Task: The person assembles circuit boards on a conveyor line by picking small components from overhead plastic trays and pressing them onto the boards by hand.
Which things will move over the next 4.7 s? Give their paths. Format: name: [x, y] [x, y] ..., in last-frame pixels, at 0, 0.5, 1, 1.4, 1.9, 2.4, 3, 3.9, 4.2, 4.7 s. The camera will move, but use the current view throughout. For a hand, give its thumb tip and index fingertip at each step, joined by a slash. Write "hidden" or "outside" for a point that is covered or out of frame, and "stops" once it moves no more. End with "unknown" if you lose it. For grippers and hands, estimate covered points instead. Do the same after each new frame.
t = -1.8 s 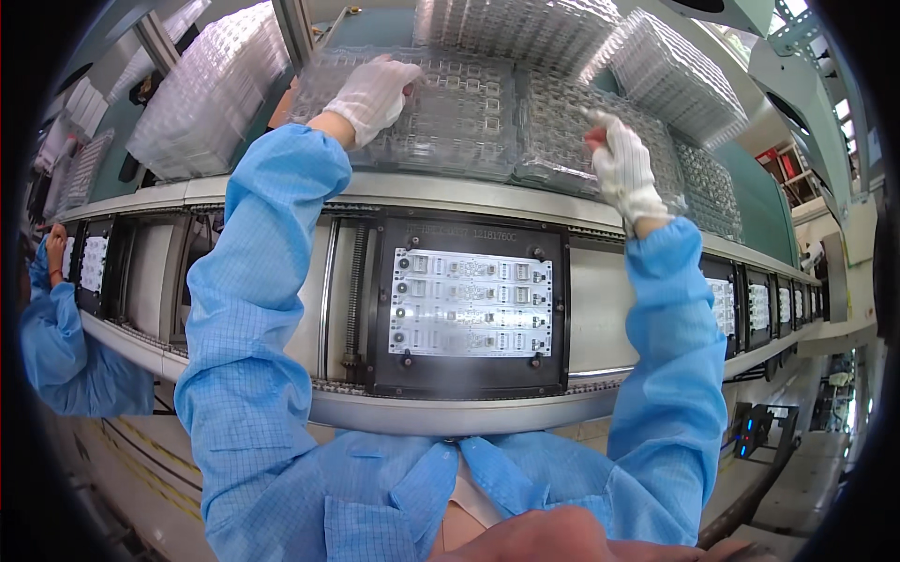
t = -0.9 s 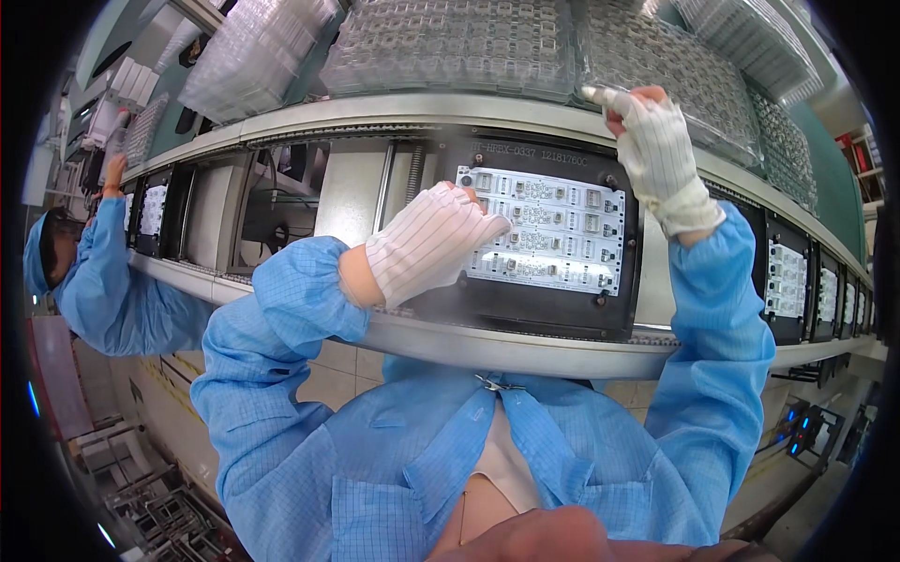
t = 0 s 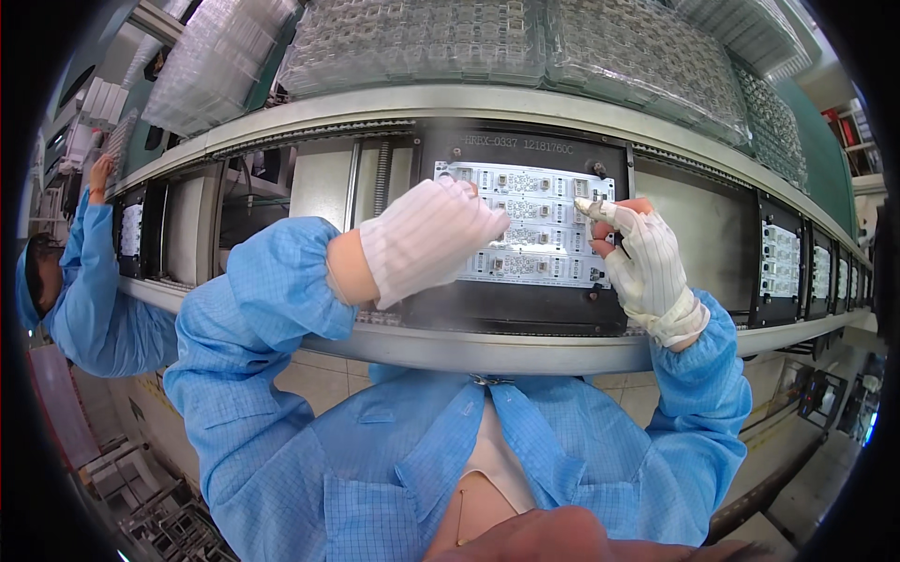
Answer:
small metal connector: hidden hidden hidden hidden hidden hidden hidden [640, 159] [617, 151] [591, 154]
left hand: [463, 232]/[474, 226] [472, 230]/[496, 208] [480, 241]/[503, 226] [478, 235]/[494, 214] [465, 209]/[489, 192] [528, 43]/[547, 31] [488, 212]/[510, 191] [455, 248]/[478, 243] [420, 249]/[448, 227] [399, 257]/[432, 237]
right hand: [605, 247]/[593, 209] [607, 254]/[596, 217] [622, 251]/[605, 212] [621, 254]/[597, 220] [612, 256]/[582, 223] [656, 200]/[626, 164] [617, 18]/outside [654, 154]/[657, 118] [631, 149]/[632, 123] [606, 150]/[607, 119]

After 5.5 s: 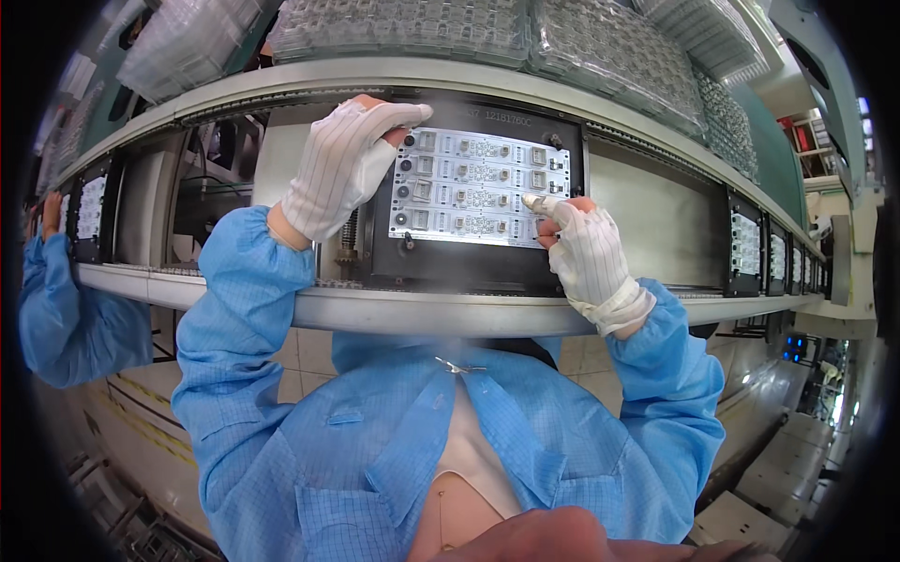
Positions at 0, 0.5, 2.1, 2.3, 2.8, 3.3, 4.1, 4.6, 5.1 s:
left hand: [401, 137]/[420, 113] [405, 159]/[424, 140] [414, 213]/[441, 194] [415, 212]/[442, 186] [406, 212]/[433, 190] [431, 175]/[468, 157] [473, 206]/[498, 191] [488, 224]/[506, 213] [481, 241]/[506, 224]
right hand: [559, 241]/[531, 206] [570, 249]/[538, 204] [560, 206]/[551, 171] [551, 194]/[544, 161] [541, 196]/[538, 165] [554, 184]/[527, 154] [564, 210]/[543, 181] [577, 236]/[552, 202] [585, 263]/[563, 234]

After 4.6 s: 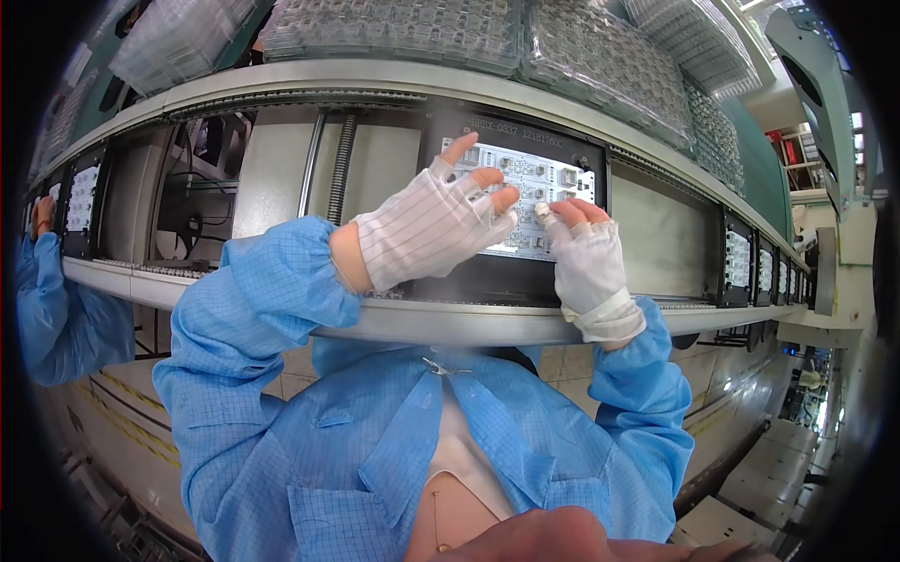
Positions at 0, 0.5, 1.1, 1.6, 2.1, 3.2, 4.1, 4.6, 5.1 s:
black carrier with white circuit board panel: [516, 201] [516, 201] [516, 201] [516, 201] [539, 207] [563, 219] [553, 219] [532, 217] [561, 214]
left hand: [479, 230]/[497, 219] [472, 247]/[498, 231] [414, 183]/[452, 177] [407, 178]/[438, 140] [422, 201]/[458, 160] [432, 203]/[468, 174] [490, 213]/[480, 199] [475, 202]/[487, 196] [491, 205]/[511, 186]
right hand: [566, 244]/[542, 210] [573, 271]/[553, 241] [592, 127]/[570, 86] [585, 161]/[557, 118] [611, 171]/[597, 114] [538, 101]/[504, 53] [636, 232]/[651, 200] [629, 230]/[637, 199] [570, 273]/[549, 227]

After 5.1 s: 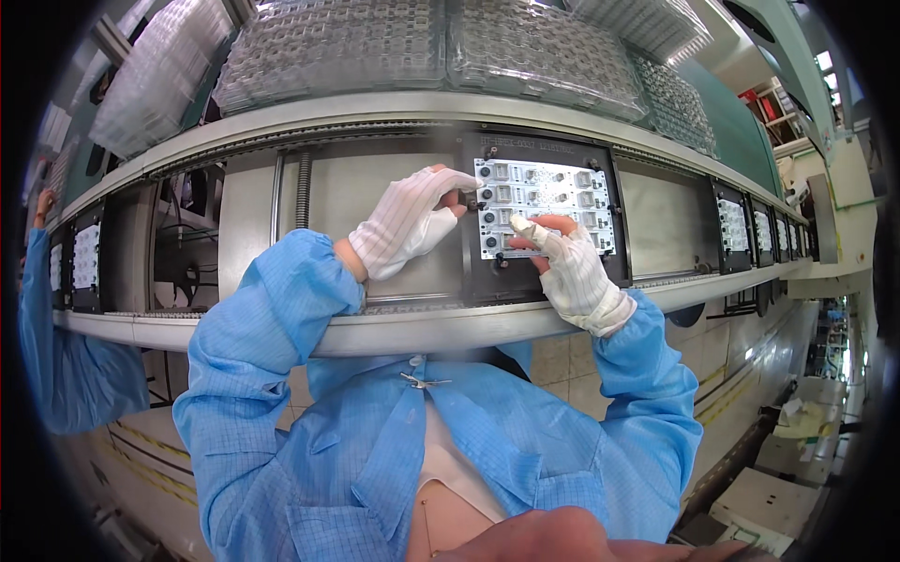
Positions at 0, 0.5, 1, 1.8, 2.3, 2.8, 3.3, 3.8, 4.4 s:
black carrier with white circuit board panel: [544, 209] [653, 214] stops
black carrier with white circuit board panel: [86, 257] [86, 257] [86, 257] [80, 271] [124, 253] [392, 214] stops
small metal connector: hidden hidden hidden hidden hidden [382, 76] [462, 147] [466, 156] [460, 167]
left hand: [455, 210]/[471, 188] [411, 188]/[426, 171] [156, 230]/[153, 223] [135, 290]/[129, 297] [164, 335]/[166, 308] [169, 110]/[180, 85] [259, 115]/[282, 87] [314, 187]/[333, 170] [315, 193]/[336, 178]
right hand: [549, 263]/[515, 220] [443, 301]/[427, 287] [545, 248]/[540, 233] [597, 88]/[589, 59] [438, 35]/[417, 5] [439, 80]/[409, 32] [484, 161]/[472, 120] [489, 172]/[476, 133] [473, 186]/[467, 145]

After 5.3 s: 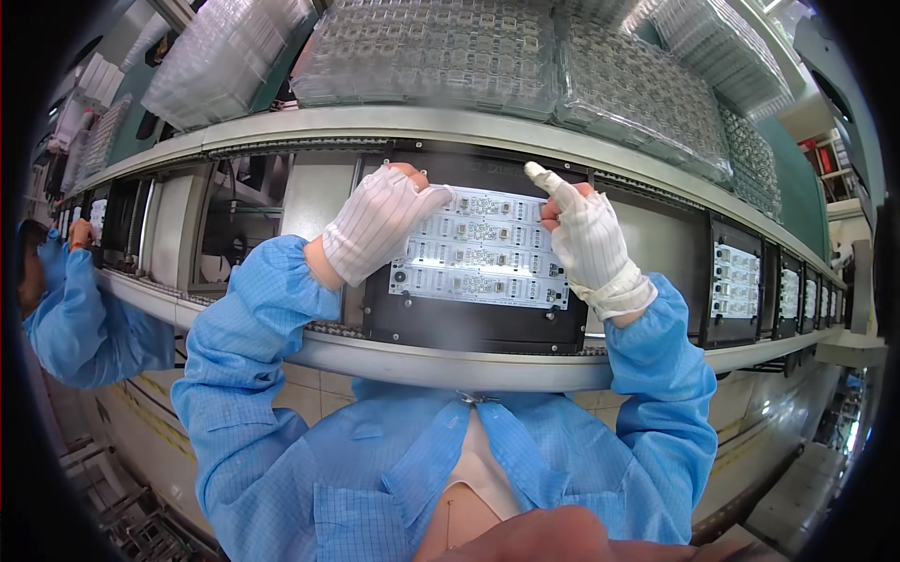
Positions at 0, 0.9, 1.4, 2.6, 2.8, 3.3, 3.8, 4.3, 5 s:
left hand: [417, 209]/[443, 194] [449, 214]/[473, 197] [354, 58]/[375, 39] [425, 222]/[455, 207] [415, 225]/[447, 212] [417, 232]/[454, 215] [426, 233]/[449, 213] [445, 239]/[463, 219] [445, 244]/[464, 226]
right hand: [558, 223]/[531, 172] [575, 220]/[542, 188] [635, 158]/[626, 119] [612, 173]/[612, 139] [604, 181]/[608, 146] [582, 202]/[586, 163] [573, 235]/[562, 177] [578, 243]/[540, 204] [592, 250]/[552, 222]

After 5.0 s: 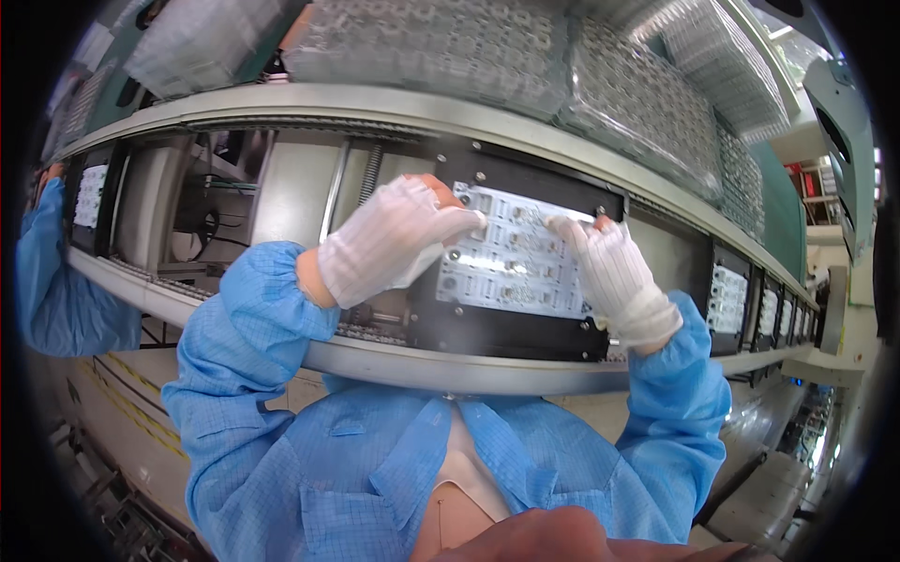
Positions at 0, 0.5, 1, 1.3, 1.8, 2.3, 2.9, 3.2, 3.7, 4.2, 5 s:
left hand: [450, 239]/[474, 222] [339, 41]/[367, 19] [322, 34]/[351, 20] [347, 54]/[378, 29] [443, 255]/[478, 238] [426, 244]/[458, 227] [435, 253]/[467, 243] [450, 256]/[473, 240] [460, 262]/[483, 249] [421, 159]/[449, 144] [294, 74]/[319, 38]
right hand: [587, 254]/[552, 224] [583, 254]/[556, 221] [642, 89]/[639, 66] [630, 75]/[630, 63] [621, 131]/[611, 93] [599, 207]/[597, 169] [579, 260]/[583, 200] [576, 277]/[560, 230] [588, 282]/[569, 241] [607, 282]/[599, 243] [656, 161]/[650, 127]

